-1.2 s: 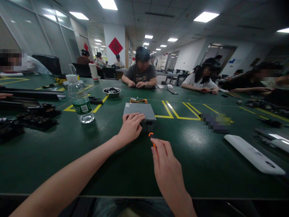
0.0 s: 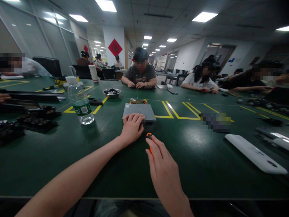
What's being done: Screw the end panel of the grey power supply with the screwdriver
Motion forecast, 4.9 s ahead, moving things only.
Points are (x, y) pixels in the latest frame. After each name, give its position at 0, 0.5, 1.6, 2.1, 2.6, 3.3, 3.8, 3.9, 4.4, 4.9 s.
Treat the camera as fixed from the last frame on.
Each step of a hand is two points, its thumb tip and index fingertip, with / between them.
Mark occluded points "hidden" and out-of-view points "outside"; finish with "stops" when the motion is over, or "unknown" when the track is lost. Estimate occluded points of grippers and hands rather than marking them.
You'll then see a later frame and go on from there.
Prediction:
orange and black screwdriver: (150, 140) (149, 140) (147, 142) (147, 142) (151, 141) (152, 141) (153, 136) (153, 136) (156, 137) (155, 141)
right hand: (150, 151)/(146, 140) (151, 151)/(145, 139) (148, 152)/(143, 141) (147, 152)/(144, 141) (151, 150)/(149, 141) (152, 150)/(151, 139) (150, 148)/(150, 143) (153, 147)/(152, 142) (157, 147)/(153, 145) (154, 150)/(149, 148)

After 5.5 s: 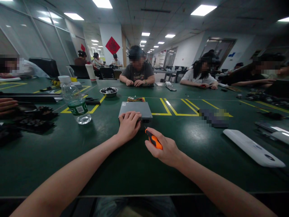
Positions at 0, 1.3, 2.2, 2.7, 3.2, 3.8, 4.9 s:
orange and black screwdriver: (150, 136) (168, 131) (166, 129) (166, 129) (157, 138) (157, 135) (160, 135)
right hand: (151, 144)/(143, 143) (165, 134)/(166, 135) (165, 133)/(165, 132) (164, 133)/(164, 132) (152, 147)/(147, 145) (156, 143)/(149, 141) (162, 144)/(159, 137)

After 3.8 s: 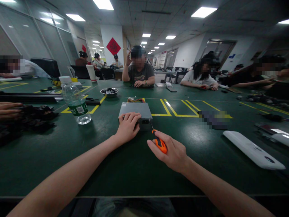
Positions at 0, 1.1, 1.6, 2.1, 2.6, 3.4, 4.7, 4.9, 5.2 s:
right hand: (155, 144)/(148, 141) (161, 145)/(159, 138) (159, 147)/(159, 138) (160, 147)/(160, 139) (163, 147)/(160, 139) (161, 150)/(160, 140) (161, 151)/(158, 140) (157, 152)/(154, 140) (159, 150)/(156, 142)

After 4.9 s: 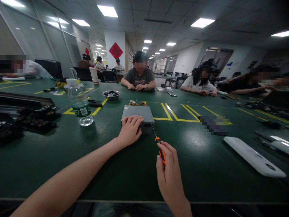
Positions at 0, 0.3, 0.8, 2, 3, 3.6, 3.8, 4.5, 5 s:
left hand: (140, 128)/(144, 121) (140, 128)/(144, 121) (140, 128)/(144, 120) (140, 128)/(144, 120) (140, 128)/(145, 120) (140, 128)/(145, 120) (140, 127)/(145, 120) (139, 129)/(145, 119) (136, 132)/(143, 128)
right hand: (161, 156)/(157, 144) (162, 155)/(159, 146) (159, 154)/(156, 143) (157, 153)/(153, 140) (163, 149)/(162, 142) (164, 151)/(161, 142) stops

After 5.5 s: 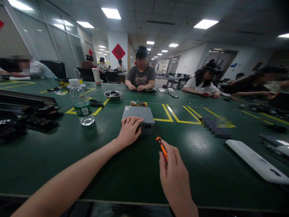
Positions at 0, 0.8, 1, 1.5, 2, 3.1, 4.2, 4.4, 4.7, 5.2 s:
left hand: (140, 127)/(144, 120) (141, 127)/(144, 121) (141, 126)/(144, 121) (141, 126)/(144, 122) (141, 126)/(144, 121) (141, 126)/(144, 121) (140, 128)/(144, 120) (139, 133)/(147, 126) (142, 137)/(152, 129) (143, 137)/(152, 127)
right hand: (162, 153)/(161, 142) (161, 153)/(161, 145) (158, 156)/(156, 143) (156, 155)/(156, 143) (157, 155)/(157, 144) (157, 155)/(157, 144) (158, 155)/(157, 144) (160, 153)/(158, 144) (160, 152)/(159, 144) (163, 151)/(161, 143)

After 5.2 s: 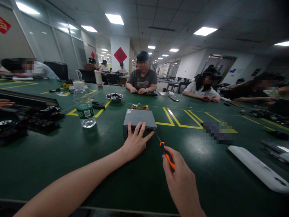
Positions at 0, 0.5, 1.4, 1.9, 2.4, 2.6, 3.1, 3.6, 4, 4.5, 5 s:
orange and black screwdriver: (164, 149) (167, 149) (156, 150) (155, 150) (155, 150) (153, 150) (151, 152) (150, 152) (153, 147) (154, 146) (152, 148)
left hand: (145, 141)/(154, 131) (144, 141)/(154, 132) (138, 133)/(145, 124) (138, 133)/(145, 124) (138, 133)/(145, 124) (138, 133)/(145, 124) (145, 139)/(150, 136) (147, 141)/(150, 142) (145, 138)/(151, 130) (146, 133)/(146, 125) (152, 133)/(145, 125)
right hand: (166, 156)/(164, 148) (171, 159)/(169, 149) (158, 159)/(155, 150) (158, 159)/(155, 149) (157, 159)/(155, 149) (156, 157)/(154, 150) (152, 156)/(150, 153) (148, 160)/(150, 147) (154, 163)/(145, 158) (155, 159)/(148, 156) (152, 160)/(147, 157)

